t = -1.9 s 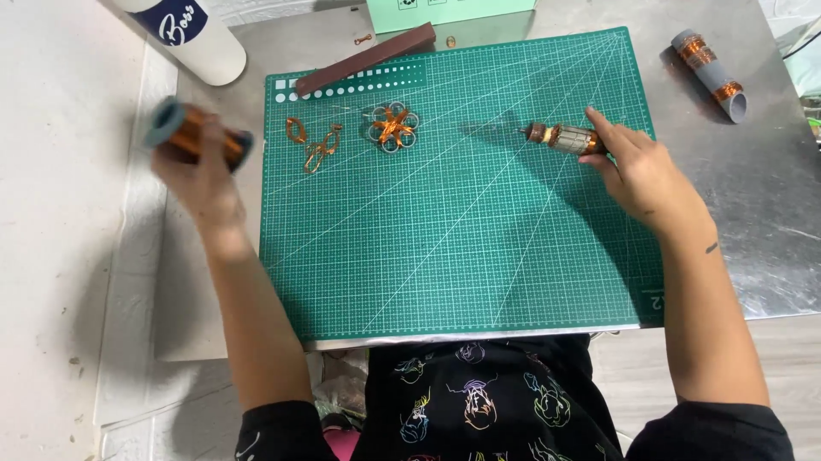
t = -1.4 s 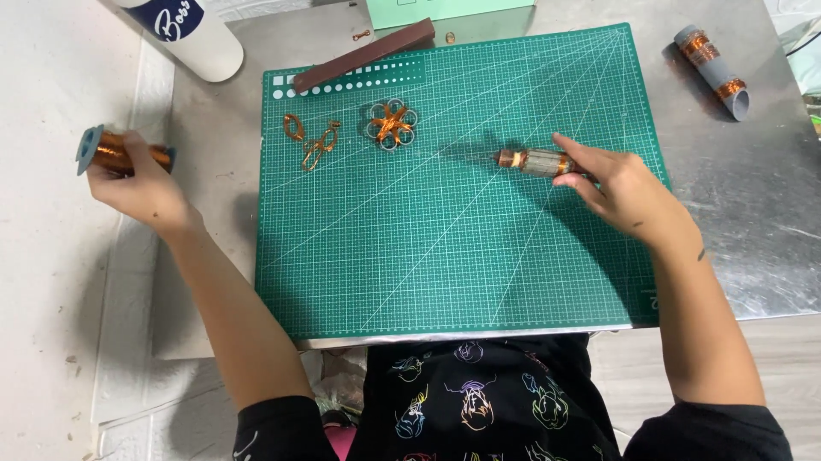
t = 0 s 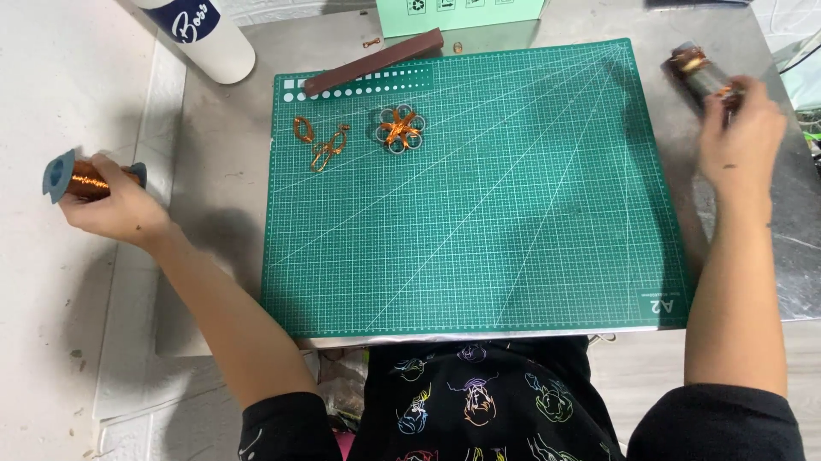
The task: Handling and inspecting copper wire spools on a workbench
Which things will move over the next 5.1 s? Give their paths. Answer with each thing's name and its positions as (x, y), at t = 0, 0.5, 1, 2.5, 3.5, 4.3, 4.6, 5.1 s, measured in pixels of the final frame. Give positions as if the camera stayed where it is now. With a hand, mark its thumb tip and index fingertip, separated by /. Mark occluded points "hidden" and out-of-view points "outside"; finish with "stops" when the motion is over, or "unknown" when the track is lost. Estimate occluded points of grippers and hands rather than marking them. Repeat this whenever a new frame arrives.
blue spool of copper wire: (94, 179) (200, 151) (318, 177) (425, 205) (447, 237) (425, 171) (442, 219) (449, 208)
metal motor armature with copper windings: (707, 81) (612, 110) stops
left hand: (93, 158)/(90, 159) (220, 141)/(194, 119) (347, 181)/(349, 171) (438, 232)/(436, 195) (438, 259)/(449, 215) (430, 186)/(410, 159) (440, 238)/(438, 207) (452, 227)/(448, 198)
right hand: (715, 99)/(731, 81) (629, 119)/(623, 98) (629, 111)/(617, 84) (457, 208)/(445, 216) (472, 192)/(470, 205) (461, 198)/(458, 220) (471, 199)/(474, 218) (472, 206)/(470, 209)

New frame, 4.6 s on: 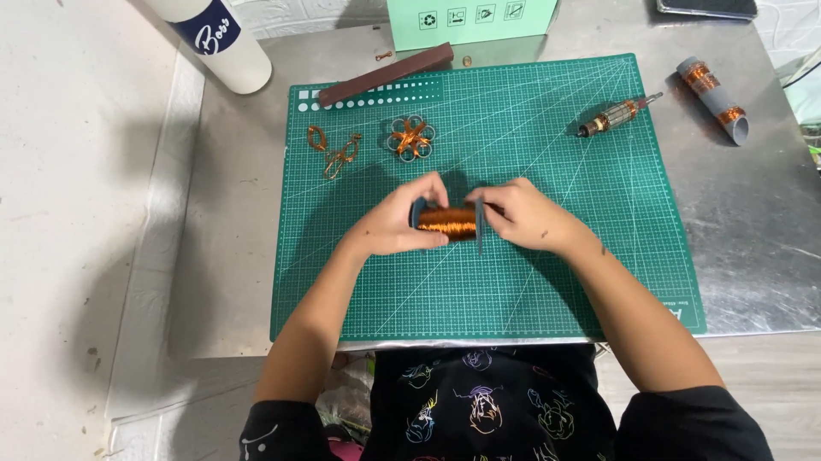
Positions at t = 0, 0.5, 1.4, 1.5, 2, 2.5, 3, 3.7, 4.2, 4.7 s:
blue spool of copper wire: (449, 224) (456, 214) (455, 251) (459, 246) (450, 205) (451, 205) (437, 194) stops
left hand: (447, 243)/(446, 212) (459, 232)/(455, 204) (449, 261)/(460, 226) (451, 257)/(460, 225) (448, 222)/(445, 209) (469, 208)/(472, 199) (456, 189)/(466, 181) (453, 199)/(462, 192) (452, 196)/(458, 187) (452, 189)/(458, 180)
right hand: (478, 205)/(480, 223) (479, 211)/(477, 215) (483, 198)/(474, 204) (484, 200)/(476, 207) (475, 217)/(473, 223) (475, 212)/(475, 218) (477, 218)/(474, 172) (497, 173)/(485, 176) (479, 189)/(470, 193) (487, 201)/(467, 188)

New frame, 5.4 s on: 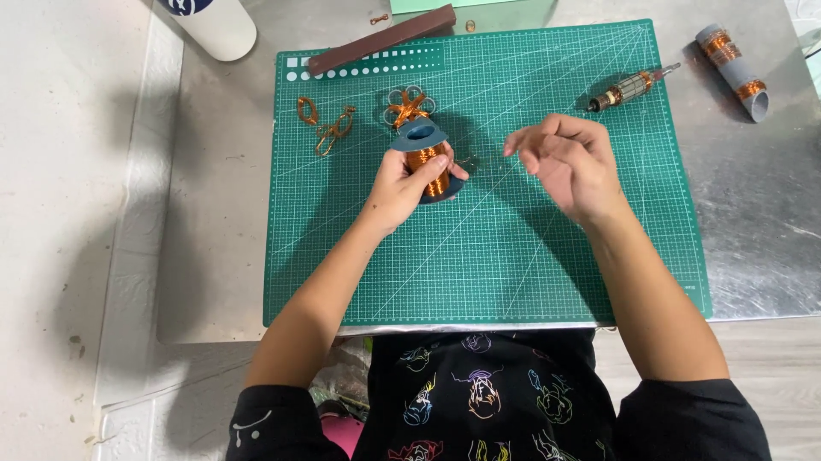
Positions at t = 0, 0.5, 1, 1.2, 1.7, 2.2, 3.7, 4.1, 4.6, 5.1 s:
blue spool of copper wire: (428, 165) (424, 162) (426, 163) (426, 163) (430, 166) (434, 168) (436, 170) (408, 158) (348, 142) (374, 152)
left hand: (449, 160)/(454, 155) (445, 155)/(450, 152) (446, 155)/(449, 155) (448, 158)/(452, 156) (452, 160)/(455, 162) (456, 167)/(460, 164) (456, 171)/(460, 167) (429, 154)/(435, 147) (376, 137)/(370, 128) (401, 152)/(399, 138)
right hand: (544, 139)/(537, 160) (545, 135)/(575, 169) (560, 122)/(595, 155) (569, 125)/(599, 142) (591, 109)/(585, 120) (583, 98)/(587, 110) (553, 130)/(548, 79) (578, 123)/(599, 132) (538, 148)/(541, 150) (517, 218)/(496, 163)

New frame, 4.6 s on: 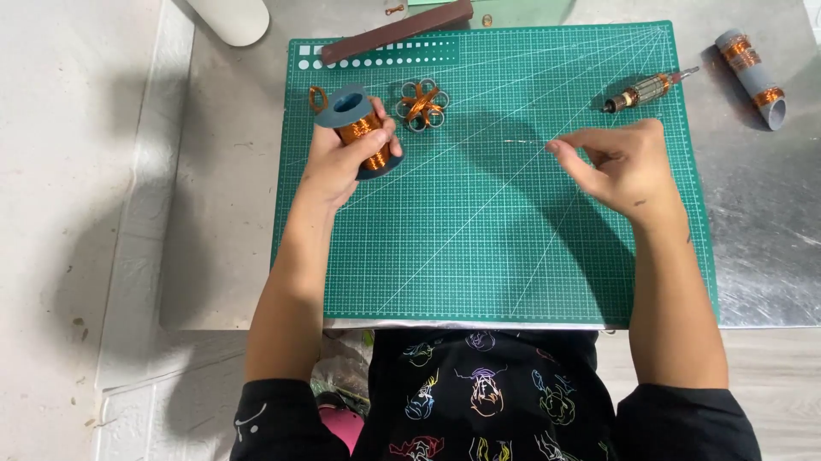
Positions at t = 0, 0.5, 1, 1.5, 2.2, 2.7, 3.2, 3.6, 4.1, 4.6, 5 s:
blue spool of copper wire: (362, 133) (387, 145) (422, 159) (438, 175) (432, 172) (443, 176) (439, 175) (440, 176) (443, 176) (428, 166) (437, 173)
left hand: (391, 130)/(385, 120) (414, 146)/(413, 131) (455, 169)/(454, 152) (469, 191)/(472, 172) (462, 183)/(461, 167) (473, 188)/(474, 169) (469, 188)/(469, 169) (471, 188)/(471, 170) (474, 191)/(477, 172) (455, 173)/(458, 157) (461, 187)/(459, 163)
right hand: (554, 147)/(556, 149) (530, 217)/(510, 160) (471, 195)/(462, 175) (475, 185)/(473, 180) (481, 185)/(479, 183) (473, 188)/(470, 188) (474, 182)/(472, 181) (471, 180)/(470, 184) (478, 175)/(471, 182) (473, 196)/(480, 196) (481, 206)/(480, 198)

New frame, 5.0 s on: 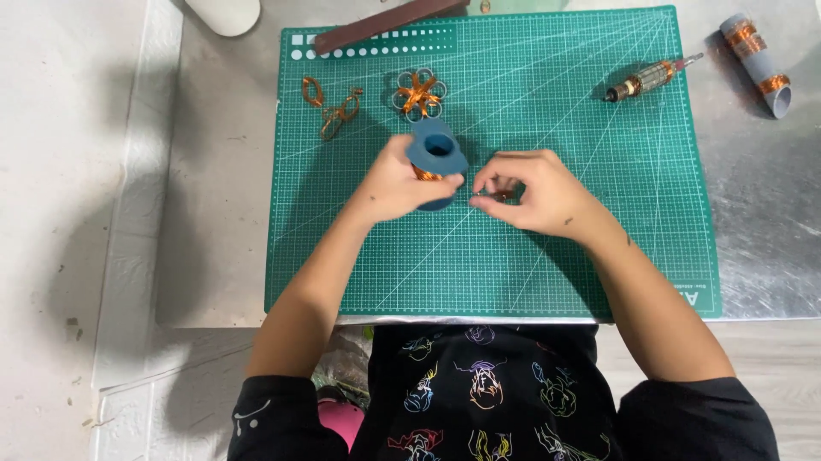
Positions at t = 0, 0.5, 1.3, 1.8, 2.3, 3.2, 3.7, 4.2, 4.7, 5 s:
blue spool of copper wire: (435, 166) (454, 172) (440, 168) (435, 174) (400, 153) (430, 174) (453, 200) (462, 206) (471, 209) (470, 203)
left hand: (459, 180)/(457, 155) (473, 193)/(452, 192) (466, 183)/(465, 168) (467, 196)/(456, 173) (429, 172)/(430, 159) (450, 198)/(458, 173) (457, 232)/(469, 191) (463, 233)/(476, 167) (465, 235)/(493, 159) (461, 230)/(487, 152)
right hand: (479, 199)/(478, 192) (476, 202)/(471, 178) (479, 197)/(473, 186) (482, 209)/(470, 203) (504, 180)/(489, 163) (465, 196)/(462, 153) (459, 239)/(438, 210) (457, 244)/(462, 216) (468, 233)/(458, 211) (467, 225)/(454, 205)

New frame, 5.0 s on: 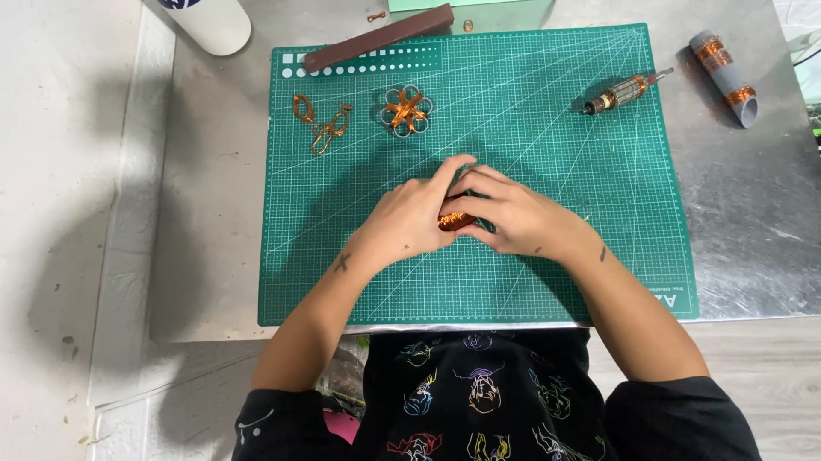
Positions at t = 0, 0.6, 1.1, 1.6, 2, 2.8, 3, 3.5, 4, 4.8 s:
blue spool of copper wire: (457, 214) (489, 157) (502, 136) (514, 123) (522, 141) (511, 149) (504, 155) (490, 164) (489, 162) (494, 156)
left hand: (449, 240)/(472, 165) (470, 203)/(475, 172) (477, 187)/(484, 205) (479, 187)/(487, 203) (470, 185)/(484, 185) (450, 183)/(468, 176) (454, 189)/(468, 178) (470, 190)/(474, 179) (469, 191)/(472, 177) (461, 193)/(443, 177)
right hand: (455, 235)/(442, 217) (477, 176)/(483, 147) (493, 149)/(507, 108) (502, 137)/(524, 89) (501, 152)/(525, 129) (494, 167)/(502, 140) (489, 177)/(495, 143) (479, 186)/(479, 149) (475, 184)/(477, 152) (477, 175)/(483, 146)

